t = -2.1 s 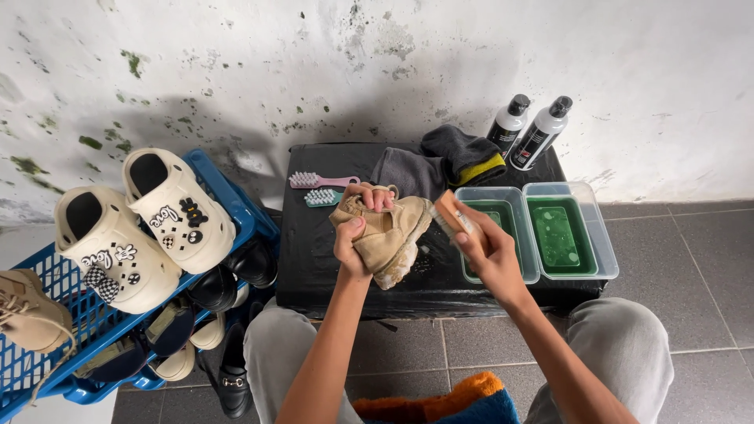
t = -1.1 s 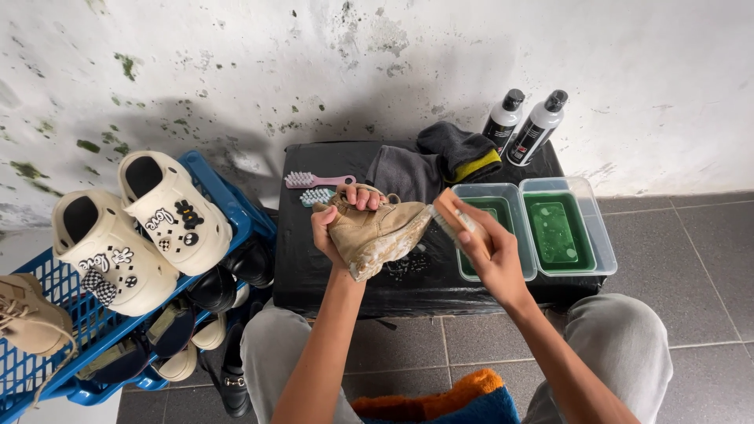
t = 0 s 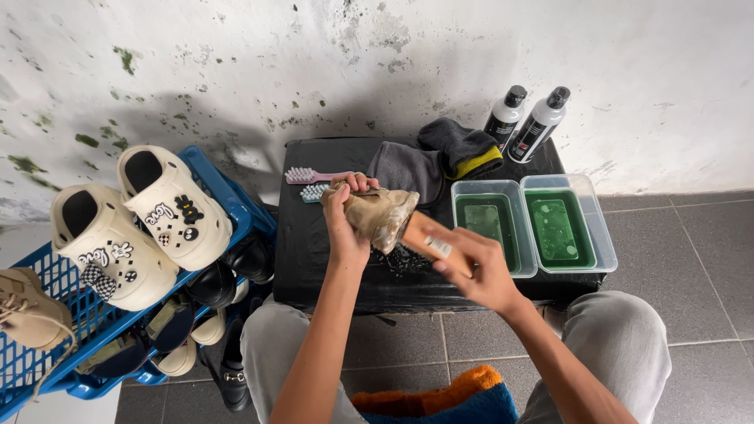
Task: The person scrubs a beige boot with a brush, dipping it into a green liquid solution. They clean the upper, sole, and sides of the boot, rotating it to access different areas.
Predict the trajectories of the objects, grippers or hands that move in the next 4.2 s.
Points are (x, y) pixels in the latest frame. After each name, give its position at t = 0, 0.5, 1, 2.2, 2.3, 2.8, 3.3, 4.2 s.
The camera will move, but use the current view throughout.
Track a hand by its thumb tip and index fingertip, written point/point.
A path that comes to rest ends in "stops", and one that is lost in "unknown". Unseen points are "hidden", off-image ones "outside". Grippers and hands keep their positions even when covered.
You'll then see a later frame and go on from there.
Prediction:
small beige suede boot: (382, 216) (384, 217) (392, 213) (392, 204) stops
wooden scrub brush: (435, 244) (444, 237) (431, 252) (435, 244) (444, 230) (436, 242) stops
left hand: (345, 183)/(349, 190) (364, 176)/(362, 186) (381, 175)/(360, 177) (375, 167)/(368, 179) (373, 167)/(366, 180) stops
right hand: (430, 264)/(426, 229) (441, 251)/(437, 219) (429, 265)/(425, 245) (437, 255)/(432, 244) (442, 245)/(435, 228) (437, 250)/(430, 243) (439, 251)/(432, 244) (436, 252)/(422, 242)

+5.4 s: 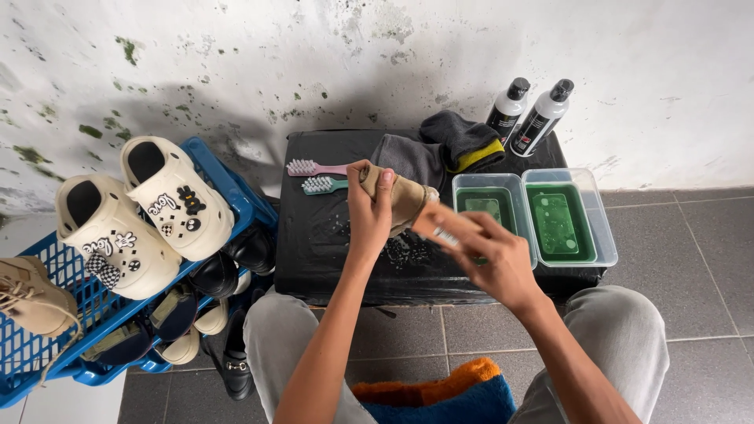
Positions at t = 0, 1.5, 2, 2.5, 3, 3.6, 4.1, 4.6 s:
small beige suede boot: (403, 200) (403, 208) (385, 230) (375, 228) stops
wooden scrub brush: (450, 231) (464, 214) (439, 230) (442, 235) (455, 215) (449, 221) (442, 237) (445, 227)
left hand: (388, 170)/(379, 170) (389, 176)/(386, 173) (347, 188)/(359, 207) (308, 186)/(342, 211) stops
right hand: (445, 243)/(447, 242) (457, 231)/(455, 194) (442, 243)/(430, 213) (438, 252)/(432, 216) (448, 232)/(447, 198) (442, 238)/(440, 203) (440, 253)/(431, 220) (438, 242)/(433, 209)

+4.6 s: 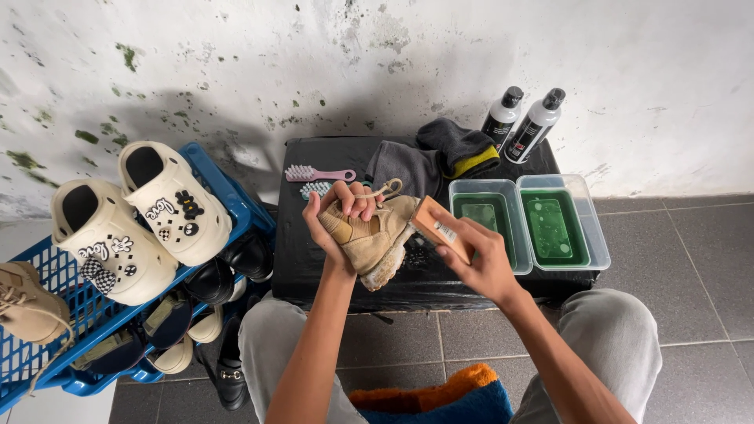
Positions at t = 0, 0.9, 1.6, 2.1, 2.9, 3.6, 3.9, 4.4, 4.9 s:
small beige suede boot: (371, 236) (379, 239) (383, 237) (383, 234) (380, 231) (383, 231) stops
wooden scrub brush: (443, 231) (435, 249) (435, 251) (439, 244) (437, 248) (439, 246) (439, 245) (444, 246) (448, 244)
left hand: (312, 191)/(341, 219) (335, 185)/(356, 214) (340, 182)/(359, 206) (343, 180)/(362, 203) (334, 177)/(356, 194) (337, 178)/(358, 195) (336, 178)/(357, 194) (336, 177)/(358, 197) (331, 176)/(358, 190)
right hand: (436, 246)/(431, 213) (436, 264)/(423, 235) (449, 258)/(430, 234) (448, 250)/(429, 224) (450, 247)/(427, 223) (451, 241)/(429, 219) (451, 241)/(428, 219) (457, 244)/(433, 222) (458, 240)/(437, 221)

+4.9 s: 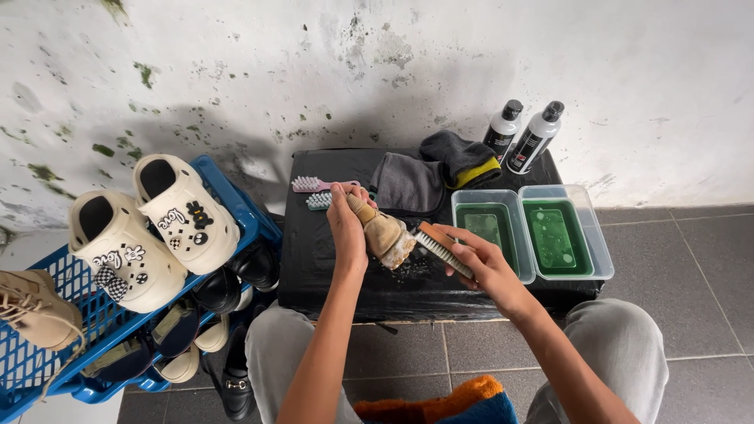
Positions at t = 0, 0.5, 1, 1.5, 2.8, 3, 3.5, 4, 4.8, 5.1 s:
small beige suede boot: (385, 233) (386, 233) (385, 230) (389, 230) (384, 201) (387, 196) (379, 193) (378, 193) (381, 197) (385, 199)
wooden scrub brush: (447, 250) (445, 248) (440, 246) (434, 263) (436, 204) (428, 223) (431, 206) (421, 226) (436, 209) (443, 210)
left hand: (334, 186)/(360, 198) (350, 182)/(361, 199) (362, 181)/(366, 197) (377, 181)/(375, 198) (355, 158)/(359, 175) (360, 160)/(363, 170) (350, 160)/(357, 169) (348, 163)/(355, 172) (353, 164)/(359, 175) (358, 168)/(365, 177)
right hand: (456, 246)/(436, 227) (453, 244)/(434, 222) (448, 251)/(434, 226) (430, 285)/(422, 262) (444, 217)/(439, 212) (435, 234)/(424, 232) (436, 215)/(426, 214) (425, 228)/(411, 229) (441, 223)/(434, 216) (447, 227)/(438, 213)

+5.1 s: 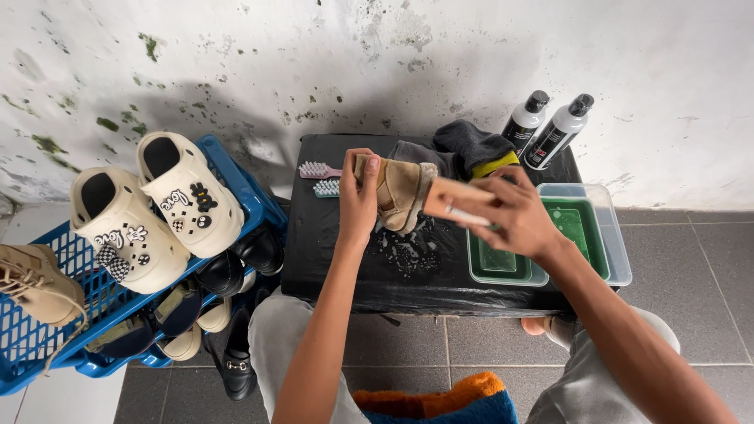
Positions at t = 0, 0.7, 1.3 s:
small beige suede boot: (398, 190) (404, 196) (390, 208)
right hand: (463, 222)/(454, 207) (462, 231)/(452, 211) (449, 235)/(439, 204)

